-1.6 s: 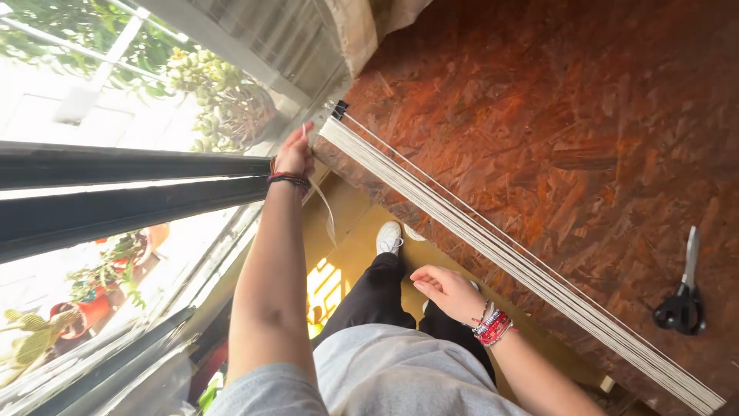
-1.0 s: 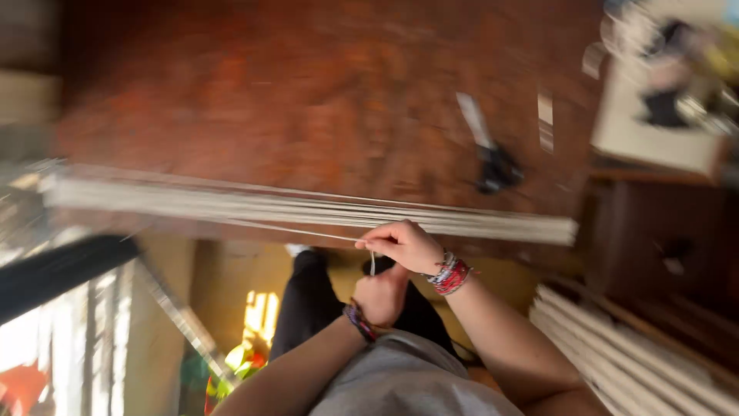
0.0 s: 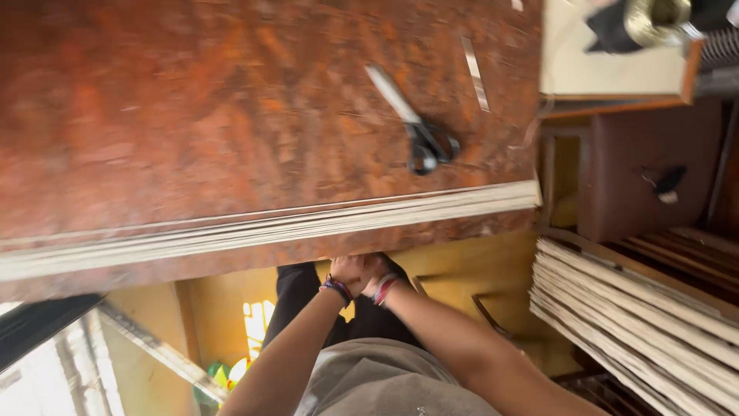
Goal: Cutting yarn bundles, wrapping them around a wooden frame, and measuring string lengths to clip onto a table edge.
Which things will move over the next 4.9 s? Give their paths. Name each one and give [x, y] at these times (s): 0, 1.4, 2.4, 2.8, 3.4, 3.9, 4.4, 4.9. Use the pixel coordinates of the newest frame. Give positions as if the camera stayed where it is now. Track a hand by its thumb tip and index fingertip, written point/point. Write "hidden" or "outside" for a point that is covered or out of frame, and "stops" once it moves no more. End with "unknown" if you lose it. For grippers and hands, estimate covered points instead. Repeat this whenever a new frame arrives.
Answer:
white yarn strand: [375, 255] [303, 251] [379, 255] [180, 272] [45, 275] [385, 235] [514, 219] [354, 241]
left hand: [377, 261]/[366, 257] [369, 278]/[365, 269] [393, 262]/[378, 253] [192, 275]/[195, 275] [84, 289]/[89, 285] [396, 276]/[388, 247] [442, 272]/[444, 265] [348, 245]/[364, 248]
right hand: [354, 263]/[356, 253] [307, 259]/[303, 256] [361, 249]/[369, 239] [268, 308]/[266, 287] [199, 279]/[192, 269] [393, 238]/[393, 234] [522, 199]/[522, 201] [367, 238]/[369, 237]

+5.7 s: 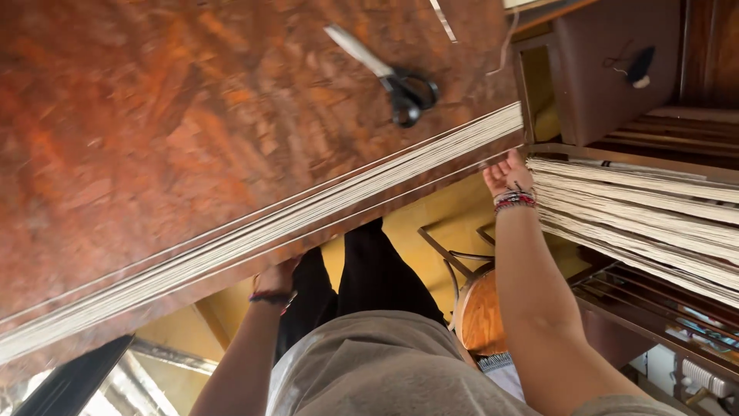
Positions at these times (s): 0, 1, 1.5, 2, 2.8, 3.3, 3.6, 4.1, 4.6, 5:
white yarn strand: [479, 164] [277, 265] [119, 371] [167, 306] [510, 133] [371, 217] [184, 304] [107, 350] [327, 245] [514, 129]
left hand: [299, 259]/[298, 255] [262, 271]/[260, 268] [32, 369]/[34, 359] [221, 313]/[218, 307] [442, 243]/[435, 231] [359, 228]/[357, 227] [163, 302]/[166, 302] [50, 350]/[34, 340] [384, 234]/[376, 224] [450, 230]/[446, 221]
right hand: [519, 148]/[509, 159] [493, 96]/[517, 78] [229, 344]/[214, 339] [202, 308]/[187, 291] [516, 120]/[519, 122] [356, 247]/[352, 236] [287, 305]/[276, 282] [237, 312]/[234, 311] [335, 251]/[331, 249] [519, 121]/[521, 123]

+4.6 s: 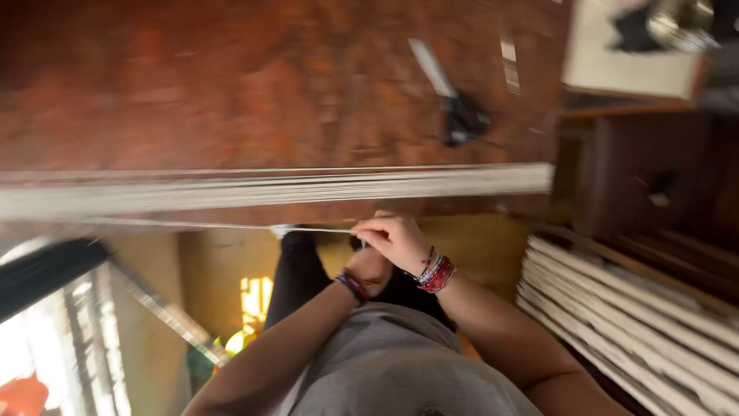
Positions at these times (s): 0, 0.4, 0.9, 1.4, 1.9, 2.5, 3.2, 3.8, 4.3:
white yarn strand: [344, 231] [542, 195] [388, 233] [153, 258] [90, 209] [448, 236] [405, 236] [142, 274] [134, 212]
left hand: [394, 245]/[390, 234] [457, 261]/[455, 253] [396, 236]/[384, 233] [102, 227]/[112, 225] [132, 225]/[134, 218] [426, 248]/[427, 235] [420, 236]/[410, 227] [78, 231]/[94, 239] [168, 235]/[174, 221]
right hand: [357, 232]/[353, 230] [549, 190]/[549, 192] [376, 232]/[383, 223] [297, 272]/[290, 265] [251, 245]/[245, 243] [459, 199]/[461, 198] [412, 244]/[412, 246] [286, 273]/[284, 268] [239, 233]/[232, 230]

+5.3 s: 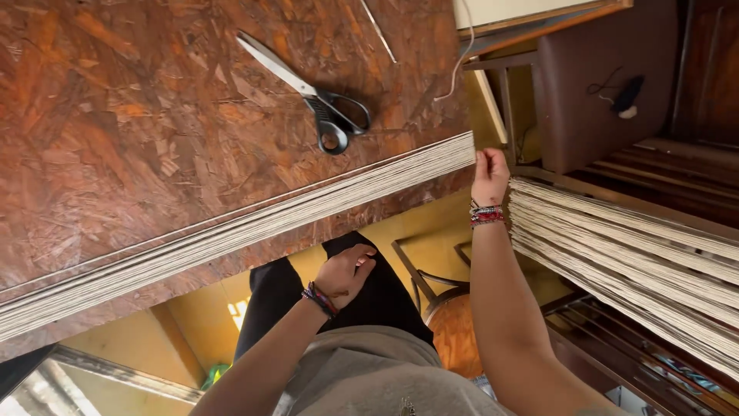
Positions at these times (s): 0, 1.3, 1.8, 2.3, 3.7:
white yarn strand: [473, 165] outside [201, 291] [464, 168] outside
left hand: [374, 260]/[373, 253] outside [294, 291]/[303, 284] [396, 256]/[397, 244] outside
right hand: [483, 152]/[482, 152] [150, 352]/[148, 345] [195, 310]/[183, 306] [470, 160]/[474, 159] [194, 330]/[194, 321]

